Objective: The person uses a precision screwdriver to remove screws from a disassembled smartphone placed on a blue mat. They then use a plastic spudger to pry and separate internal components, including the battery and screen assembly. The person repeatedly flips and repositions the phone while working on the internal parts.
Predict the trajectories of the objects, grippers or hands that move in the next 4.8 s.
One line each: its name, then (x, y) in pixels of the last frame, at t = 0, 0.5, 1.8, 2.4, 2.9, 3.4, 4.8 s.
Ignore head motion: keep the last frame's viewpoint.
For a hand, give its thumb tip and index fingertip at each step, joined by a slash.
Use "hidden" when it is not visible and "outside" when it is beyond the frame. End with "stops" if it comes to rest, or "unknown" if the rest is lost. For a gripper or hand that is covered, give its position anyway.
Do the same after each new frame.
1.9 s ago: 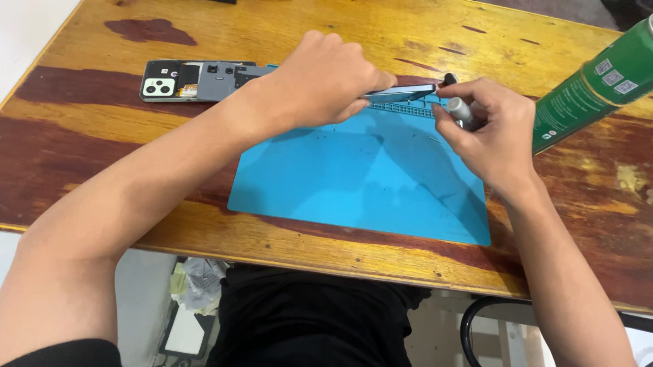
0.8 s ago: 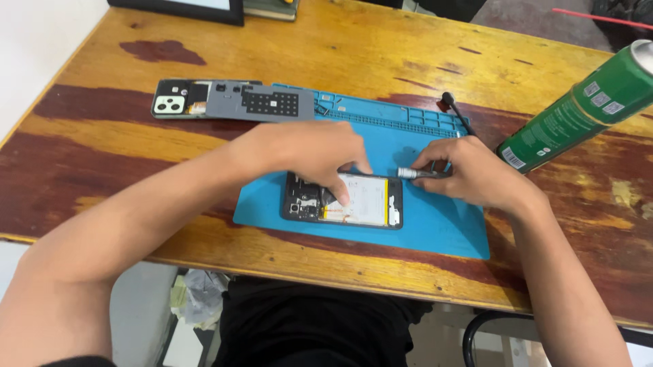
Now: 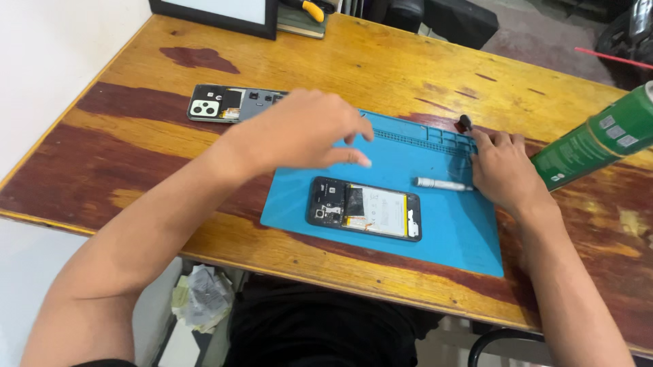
small black cleaning brush: (469, 131) (474, 123) (305, 190) (327, 189) (301, 181) (321, 172) (441, 219)
left hand: (365, 166)/(365, 140) (358, 184)/(361, 171) (336, 136)/(349, 112) (310, 203)/(291, 196) (313, 196)/(286, 204) (319, 180)/(292, 197) (332, 183)/(293, 177)
right hand: (474, 157)/(476, 128) (483, 142)/(489, 132) (370, 205)/(366, 206) (359, 210)/(369, 202) (359, 206)/(374, 195) (355, 194)/(374, 189) (430, 234)/(463, 231)

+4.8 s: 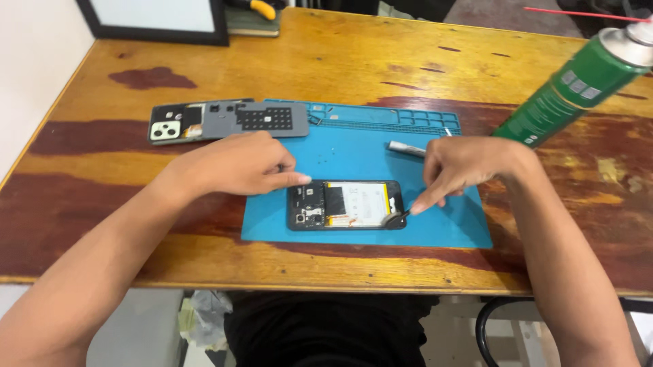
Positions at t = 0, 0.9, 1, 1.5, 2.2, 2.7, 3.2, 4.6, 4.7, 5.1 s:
opened black smartphone with exposed battery: (346, 205) (342, 203) (342, 203) (342, 203) (342, 203) (344, 205) (345, 206) (354, 217) stops
silver precision screwdriver: (411, 150) (411, 150) (411, 150) (411, 150) (411, 150) (411, 150) hidden (331, 159) (331, 158) (327, 163)
small black cleaning brush: (408, 212) (376, 208) (373, 201) (353, 151) (371, 150) (387, 177) (383, 150) (431, 154) stops
left hand: (308, 181)/(267, 181) (313, 192)/(299, 164) (308, 165)/(295, 155) (302, 169)/(292, 158) (284, 156)/(285, 156) (285, 223)/(295, 164) (293, 246)/(306, 179) (317, 203)/(322, 182) (319, 183)/(325, 174) (315, 161)/(324, 166)
right hand: (415, 215)/(447, 207) (401, 223)/(387, 212) (395, 219)/(384, 206) (358, 169)/(361, 161) (373, 174)/(392, 164) (407, 189)/(398, 180) (402, 157)/(400, 151) (342, 169)/(344, 127) (343, 167)/(345, 127) (341, 172)/(341, 132)

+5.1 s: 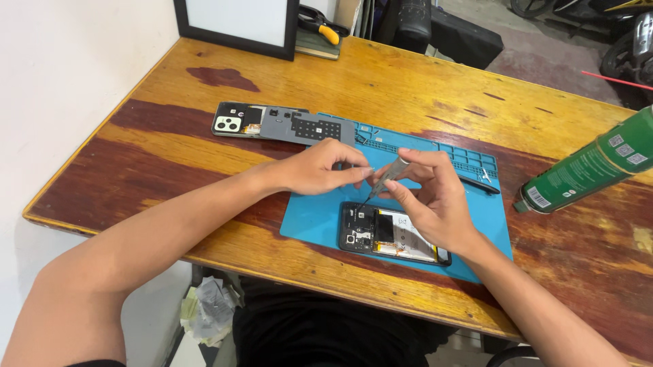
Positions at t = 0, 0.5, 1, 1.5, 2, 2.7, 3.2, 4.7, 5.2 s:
silver precision screwdriver: (387, 177) (385, 177) (388, 176) (389, 180) (392, 177) (391, 178) (395, 179) (433, 169) (448, 162)
left hand: (367, 175)/(371, 182) (373, 170)/(381, 179) (381, 199)/(379, 169) (381, 201)/(383, 187) (383, 194)/(390, 184) (384, 206)/(363, 171) (379, 190)/(379, 190) (363, 211)/(363, 206) (345, 261)/(363, 202)
right hand: (391, 189)/(400, 153) (388, 189)/(396, 151) (391, 187)/(396, 154) (384, 194)/(394, 162) (391, 186)/(402, 155) (412, 202)/(399, 161) (413, 194)/(402, 162) (415, 168)/(425, 142) (426, 159)/(420, 137)

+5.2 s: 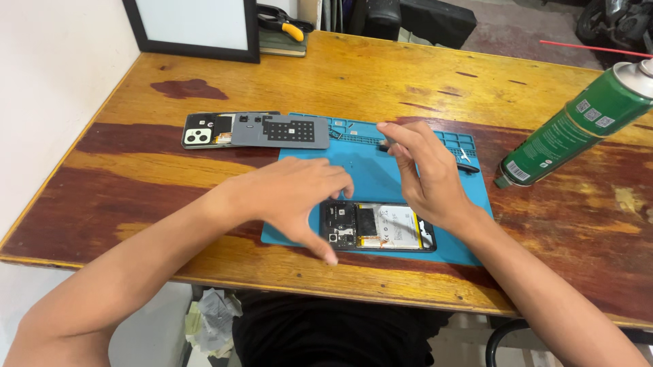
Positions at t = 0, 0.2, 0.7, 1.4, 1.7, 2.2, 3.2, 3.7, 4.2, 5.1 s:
opened black smartphone with exposed battery: (377, 226) (377, 226) (372, 189) (359, 150) (368, 159) (375, 188) (370, 202) (373, 213) (352, 227) (361, 219)
silver precision screwdriver: (398, 151) (404, 145) (420, 133) (413, 141) (423, 137) (405, 166) (402, 162) stops
small black cleaning brush: (465, 167) (465, 167) (465, 167) (465, 167) (465, 167) (465, 167) (418, 150) (397, 167) (410, 187) (389, 191)
left hand: (325, 260)/(337, 198) (335, 260)/(347, 192) (340, 189)/(336, 187) (325, 134)/(329, 147) (335, 152)/(341, 144) (323, 198)/(330, 183) (311, 217)/(335, 186) (310, 225)/(337, 193) (303, 244)/(322, 198) (309, 251)/(328, 189)
right hand: (393, 147)/(382, 126) (386, 151)/(374, 130) (407, 130)/(404, 107) (394, 151)/(400, 118) (399, 137)/(411, 104) (395, 161)/(392, 160) (425, 159)/(432, 148) (411, 166)/(407, 168) (418, 187)/(426, 189) (397, 195)/(417, 197)

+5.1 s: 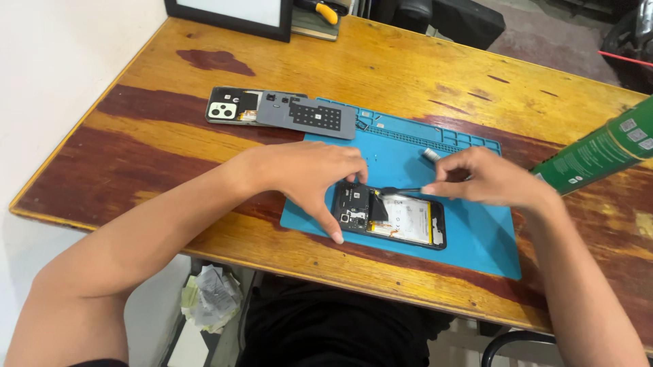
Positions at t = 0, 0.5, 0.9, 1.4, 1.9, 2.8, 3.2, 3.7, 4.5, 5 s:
opened black smartphone with exposed battery: (389, 215) (391, 217) (392, 217) (392, 218) (395, 217) (395, 217) (391, 217) (388, 216) (373, 219) (374, 219)
small black cleaning brush: (416, 191) (396, 195) (389, 192) (392, 196) (382, 210) (408, 218) (414, 226) (429, 222) (431, 238) (432, 213)
left hand: (333, 242)/(356, 182) (331, 242)/(356, 182) (333, 244)/(358, 183) (333, 243)/(359, 183) (333, 240)/(359, 182) (334, 240)/(358, 182) (333, 236)/(352, 184) (331, 233)/(346, 182) (314, 233)/(330, 184) (313, 235)/(331, 184)
right hand: (425, 195)/(445, 200) (401, 201)/(422, 206) (388, 195)/(408, 196) (383, 202)/(402, 202) (390, 219)/(415, 219) (415, 225)/(446, 220) (423, 230)/(453, 222) (441, 227)/(477, 219) (444, 240)/(480, 228) (441, 219)/(480, 213)

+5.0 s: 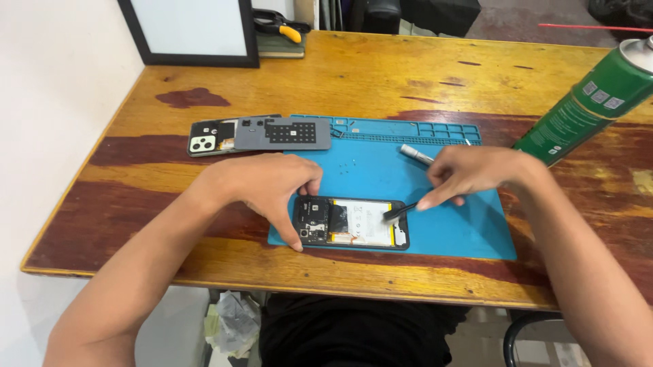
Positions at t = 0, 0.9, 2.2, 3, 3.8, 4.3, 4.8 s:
small black cleaning brush: (412, 206) (391, 189) (378, 191) (363, 200) (352, 197) (379, 194) (417, 195)
right hand: (422, 210)/(459, 198) (394, 196)/(435, 188) (382, 201)/(420, 193) (374, 213)/(352, 201) (375, 208)/(351, 197) (403, 203)/(382, 191) (440, 200)/(427, 195)

